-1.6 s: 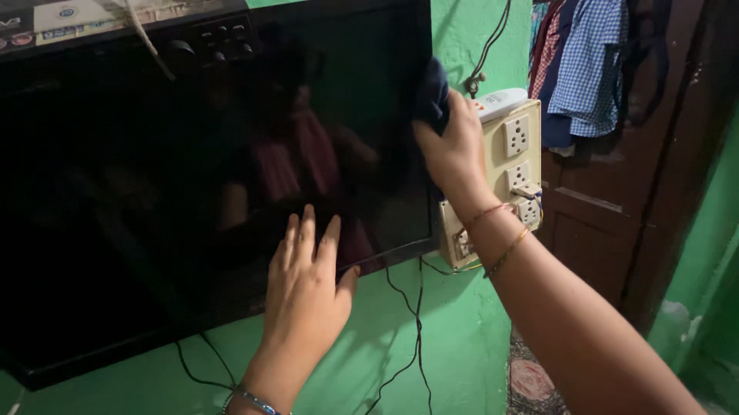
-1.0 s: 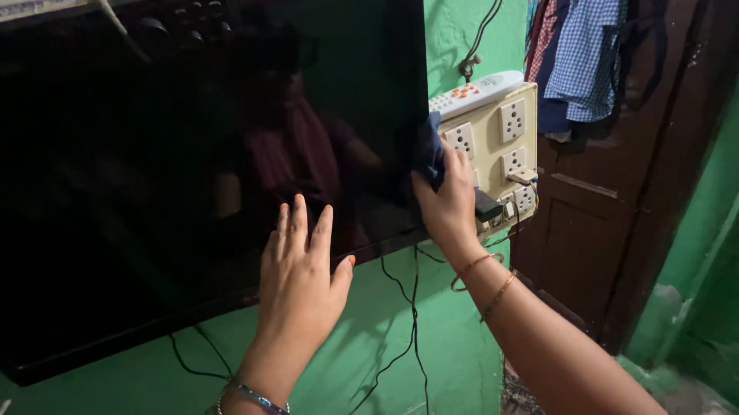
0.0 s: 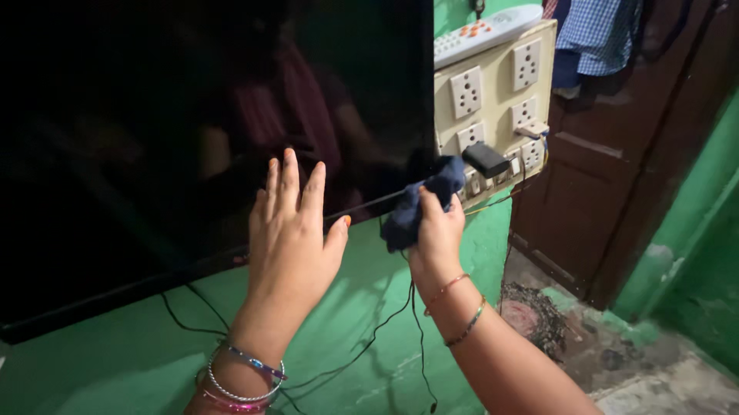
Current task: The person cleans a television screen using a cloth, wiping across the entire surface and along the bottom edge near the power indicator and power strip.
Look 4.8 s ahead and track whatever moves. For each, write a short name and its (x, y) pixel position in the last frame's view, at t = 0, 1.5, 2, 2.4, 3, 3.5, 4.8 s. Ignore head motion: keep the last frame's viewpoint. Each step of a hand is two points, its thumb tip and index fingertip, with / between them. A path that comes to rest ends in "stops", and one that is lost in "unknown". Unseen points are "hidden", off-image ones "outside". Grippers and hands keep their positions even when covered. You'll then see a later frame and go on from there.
dark blue cloth: (418, 202) (171, 311) (87, 342) (72, 392) (127, 349) (209, 321) (182, 207)
left hand: (345, 218)/(317, 162) (30, 326)/outside (1, 327)/(2, 302) outside (72, 341)/(69, 336) (155, 305)/(197, 307) outside/(48, 331)
right hand: (421, 190)/(425, 185) (186, 276)/(179, 275) (98, 310)/(88, 308) (65, 352)/(39, 363) (146, 318)/(120, 324) (222, 261)/(173, 267) (130, 276)/(77, 239)

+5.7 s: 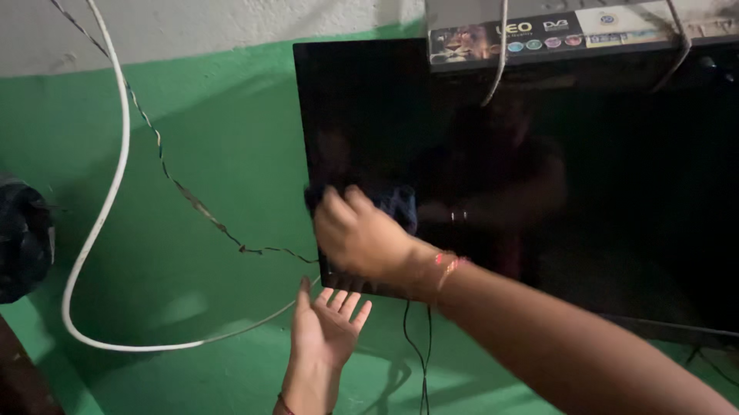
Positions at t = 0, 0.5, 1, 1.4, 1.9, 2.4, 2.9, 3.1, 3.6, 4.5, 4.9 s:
dark blue cloth: (375, 205) (379, 191) (382, 177) (424, 228) (472, 151) (483, 181) (487, 227) (483, 273) outside (436, 165) (385, 227)
left hand: (303, 281)/(332, 286) (299, 279)/(330, 287) (298, 281)/(329, 287) (300, 280)/(334, 279) (304, 283)/(334, 286) (305, 285)/(333, 284) (313, 286)/(341, 282) (321, 288)/(346, 284) (327, 261)/(304, 252) (287, 206)/(298, 194) (284, 205)/(298, 196)
right hand: (339, 249)/(326, 225) (347, 189)/(330, 170) (347, 224)/(334, 204) (393, 281)/(373, 265) (407, 196)/(382, 169) (429, 219)/(406, 198) (442, 269)/(420, 239) (449, 319)/(426, 292) (728, 146)/outside (365, 138)/(363, 95) (338, 260)/(334, 227)

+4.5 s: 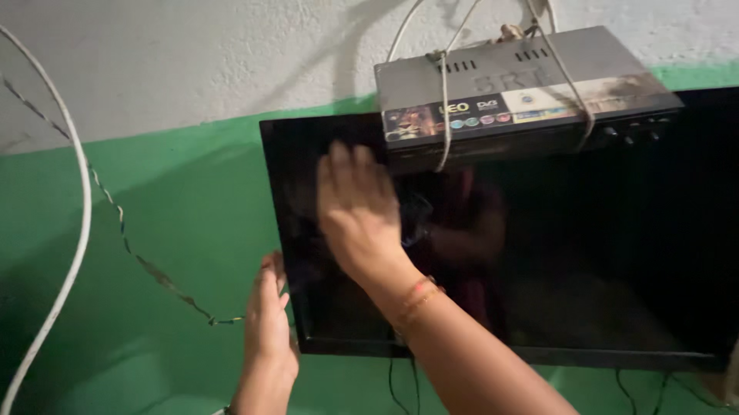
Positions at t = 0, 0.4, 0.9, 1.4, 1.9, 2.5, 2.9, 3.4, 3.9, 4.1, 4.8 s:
dark blue cloth: (404, 217) (363, 278) (501, 319) (646, 263) outside (373, 263) (559, 169) (610, 175) (342, 155) (279, 188) (345, 382)
left hand: (263, 268)/(274, 252) (260, 268)/(274, 254) (262, 264)/(272, 251) (278, 252)/(269, 242) (287, 254)/(267, 246) (272, 260)/(272, 244) (277, 258)/(278, 239) (271, 258)/(268, 245) (266, 259)/(275, 238) (259, 256)/(274, 237) (248, 303)/(273, 274)
right hand: (335, 197)/(329, 159) (319, 318)/(313, 284) (491, 369)/(462, 353) (654, 310)/(613, 282) (720, 174)/(735, 134) (320, 286)/(310, 252) (545, 197)/(548, 155) (567, 213)/(610, 170) (306, 201)/(293, 163) (289, 243)/(274, 207) (371, 398)/(357, 375)

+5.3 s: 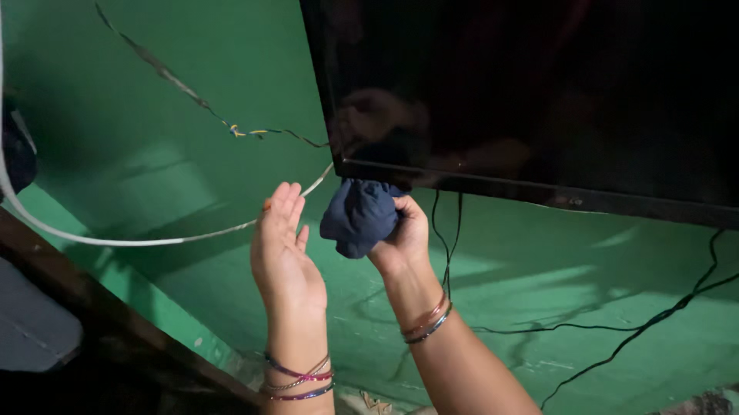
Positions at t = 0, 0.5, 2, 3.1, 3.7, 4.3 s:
dark blue cloth: (360, 216) (438, 242) (680, 301) outside outside outside
left hand: (269, 206)/(286, 184) (363, 212)/(370, 194) (574, 228)/(565, 225) (591, 221)/(597, 225) (594, 225)/(595, 225) (599, 231)/(592, 227)
right hand: (394, 199)/(379, 185) (468, 222)/(456, 212) (731, 289)/(720, 274) outside outside outside

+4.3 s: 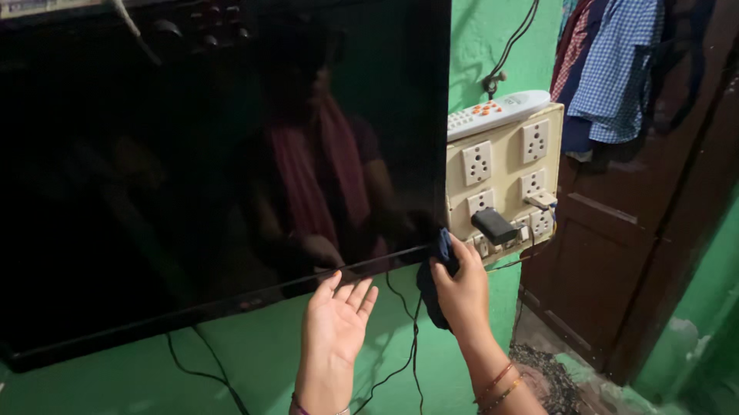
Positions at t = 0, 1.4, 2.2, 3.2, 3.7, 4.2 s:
dark blue cloth: (438, 277) (439, 256) (434, 258) (436, 256) (438, 256) (455, 251)
right hand: (434, 260)/(442, 234) (443, 257)/(453, 237) (441, 264)/(438, 240) (444, 256)/(440, 232) (444, 257)/(440, 233) (457, 252)/(463, 230)

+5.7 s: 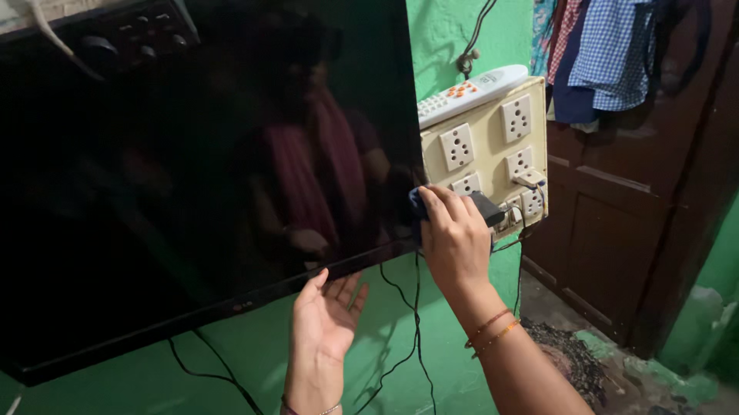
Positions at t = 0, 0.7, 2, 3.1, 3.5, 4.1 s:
dark blue cloth: (419, 210) (422, 212) (425, 248) (425, 229) (424, 203) (435, 213)
right hand: (428, 219)/(422, 187) (429, 221)/(427, 192) (431, 260)/(430, 236) (432, 243)/(429, 216) (433, 216)/(430, 187) (441, 227)/(439, 197)

